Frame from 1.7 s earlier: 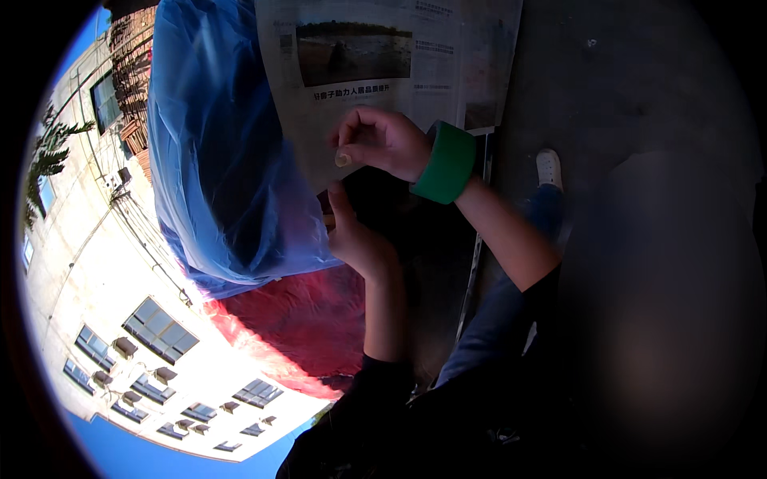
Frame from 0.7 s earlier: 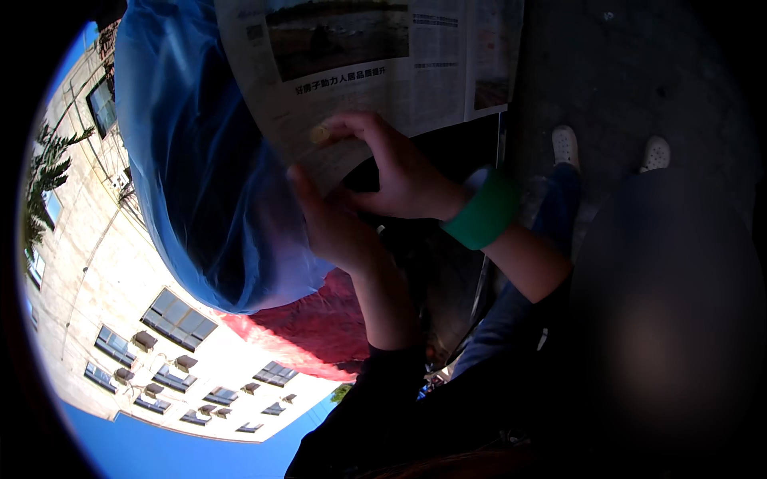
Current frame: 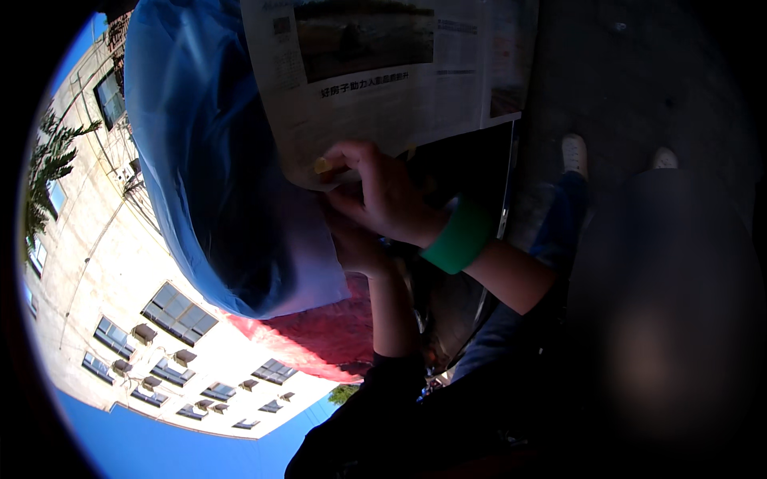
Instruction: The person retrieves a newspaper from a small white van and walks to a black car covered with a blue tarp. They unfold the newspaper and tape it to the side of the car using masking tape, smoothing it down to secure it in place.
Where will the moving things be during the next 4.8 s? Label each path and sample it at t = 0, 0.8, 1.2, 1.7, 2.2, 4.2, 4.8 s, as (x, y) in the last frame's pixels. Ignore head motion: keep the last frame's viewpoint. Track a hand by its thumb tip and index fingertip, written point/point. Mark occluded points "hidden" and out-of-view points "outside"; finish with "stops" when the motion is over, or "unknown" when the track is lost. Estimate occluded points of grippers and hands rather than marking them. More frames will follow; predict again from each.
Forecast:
roll of yellow masking tape: hidden hidden hidden hidden hidden (529, 73) outside
small piece of masking tape: (321, 165) (310, 175) (295, 178) (294, 178) hidden hidden hidden
left hand: (316, 203)/(314, 195) (293, 194)/(295, 171) (307, 197)/(299, 181) (310, 183)/(307, 165) (327, 170)/(303, 163) (548, 95)/(498, 40) outside
right hand: (333, 191)/(333, 156) (330, 168)/(318, 161) (305, 185)/(312, 165) (309, 178)/(308, 160) (306, 172)/(313, 150) (560, 91)/(576, 78) outside

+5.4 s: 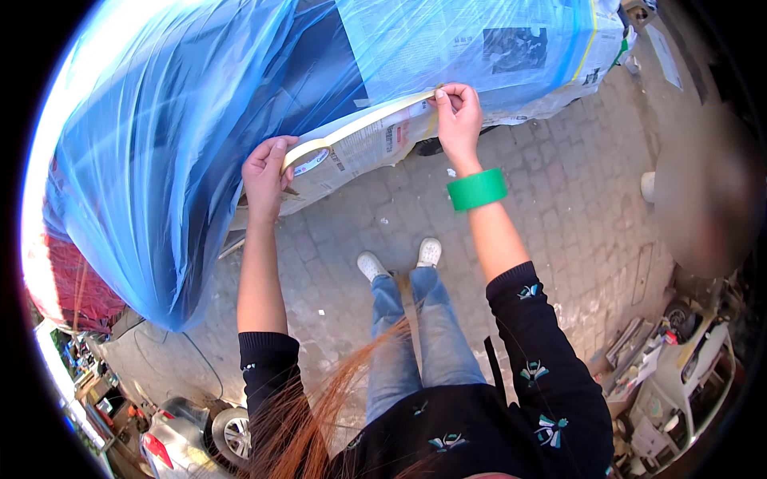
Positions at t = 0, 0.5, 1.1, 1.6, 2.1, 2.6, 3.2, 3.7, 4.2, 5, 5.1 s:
roll of yellow masking tape: (307, 158) (299, 149) (300, 145) (304, 146) (304, 143) (302, 143) (248, 230) hidden hidden hidden hidden
left hand: (280, 140)/(294, 140) (273, 143)/(280, 139) (274, 136)/(282, 134) (279, 139)/(284, 134) (284, 138)/(286, 130) (284, 141)/(287, 130) (270, 235)/(270, 215) (264, 204)/(255, 189) (259, 196)/(248, 180) (260, 189)/(252, 174) (262, 185)/(253, 169)
right hand: (439, 92)/(442, 93) (436, 86)/(444, 89) (398, 101)/(403, 104) (335, 128)/(339, 126) (447, 87)/(432, 93) (354, 107)/(359, 113) (358, 106)/(366, 110) (346, 122)/(358, 111) (324, 125)/(357, 112) (276, 146)/(309, 124) (272, 147)/(308, 124)

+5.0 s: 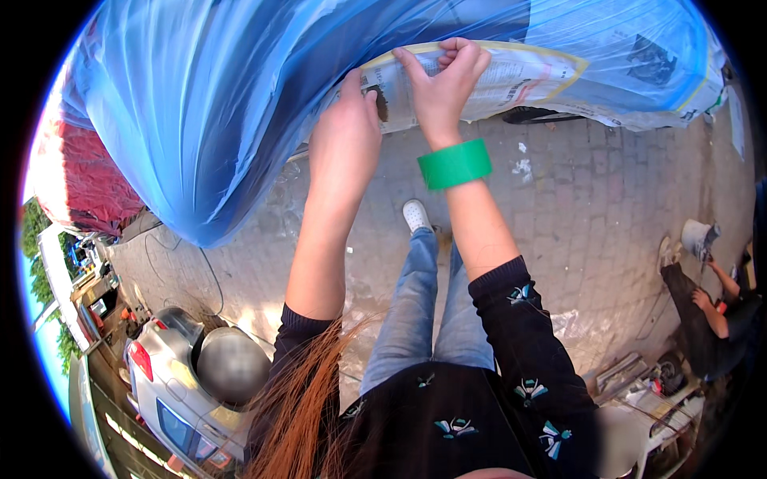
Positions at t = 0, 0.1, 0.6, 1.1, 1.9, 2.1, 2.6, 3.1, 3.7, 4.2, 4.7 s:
roll of yellow masking tape: hidden hidden (330, 126) (284, 178) (262, 164) (259, 156) (259, 154) hidden hidden hidden hidden
left hand: (370, 96)/(361, 77) (374, 92)/(363, 72) (368, 139)/(364, 101) (316, 177)/(305, 141) (290, 154)/(280, 118) (288, 150)/(278, 115) (291, 148)/(280, 114) (266, 206)/(259, 172) (252, 191)/(247, 159) (239, 175)/(228, 144) (263, 165)/(256, 140)
right hand: (397, 56)/(445, 45) (392, 56)/(446, 45) (363, 61)/(391, 63) (370, 55)/(395, 57) (363, 55)/(387, 53) (356, 59)/(380, 55) (321, 82)/(371, 56) (322, 75)/(377, 51) (312, 83)/(346, 68) (306, 81)/(334, 68) (264, 136)/(266, 120)

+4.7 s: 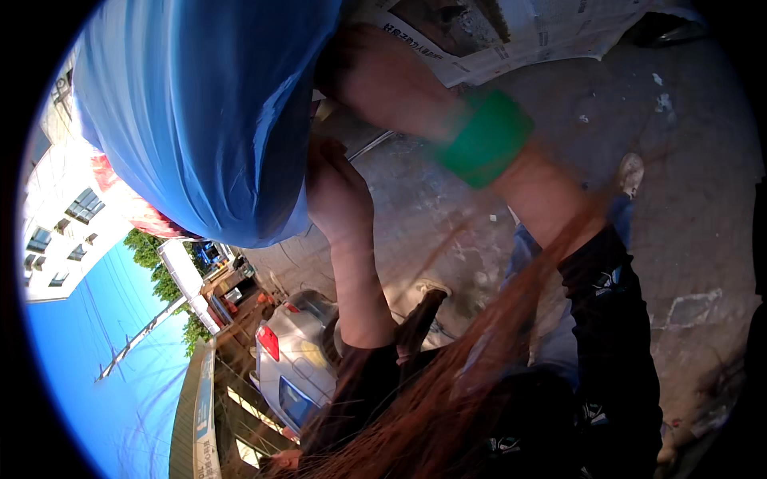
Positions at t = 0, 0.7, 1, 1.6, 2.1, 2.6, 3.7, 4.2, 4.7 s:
roll of yellow masking tape: hidden hidden hidden (392, 206) (491, 205) (566, 214) (577, 283) (615, 412) (653, 447)
left hand: (338, 139)/(317, 111) (324, 129)/(315, 128) (329, 131)/(318, 119) (396, 215)/(384, 200) (493, 210)/(488, 180) (572, 219)/(566, 188) (575, 292)/(571, 265) (610, 421)/(623, 399) (651, 454)/(664, 445)
right hand: (325, 102)/(320, 81) (394, 92)/(383, 75) (374, 97)/(364, 80) (309, 143)/(300, 129) (472, 92)/(463, 50) unknown

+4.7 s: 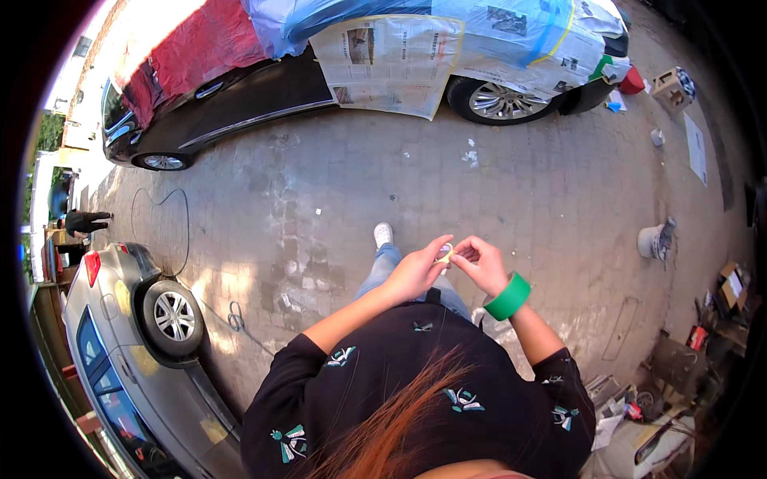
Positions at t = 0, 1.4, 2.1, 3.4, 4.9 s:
roll of yellow masking tape: (442, 255) (265, 239) (285, 236) (275, 204) (393, 251)
small piece of masking tape: hidden (301, 144) (338, 86) hidden hidden
left hand: (444, 265)/(450, 237) (261, 229)/(262, 229) (286, 231)/(287, 232) (277, 204)/(282, 198) (382, 64)/(389, 43)
right hand: (453, 256)/(457, 253) (303, 144)/(308, 142) (338, 85)/(343, 86) (279, 188)/(280, 177) (386, 259)/(387, 261)

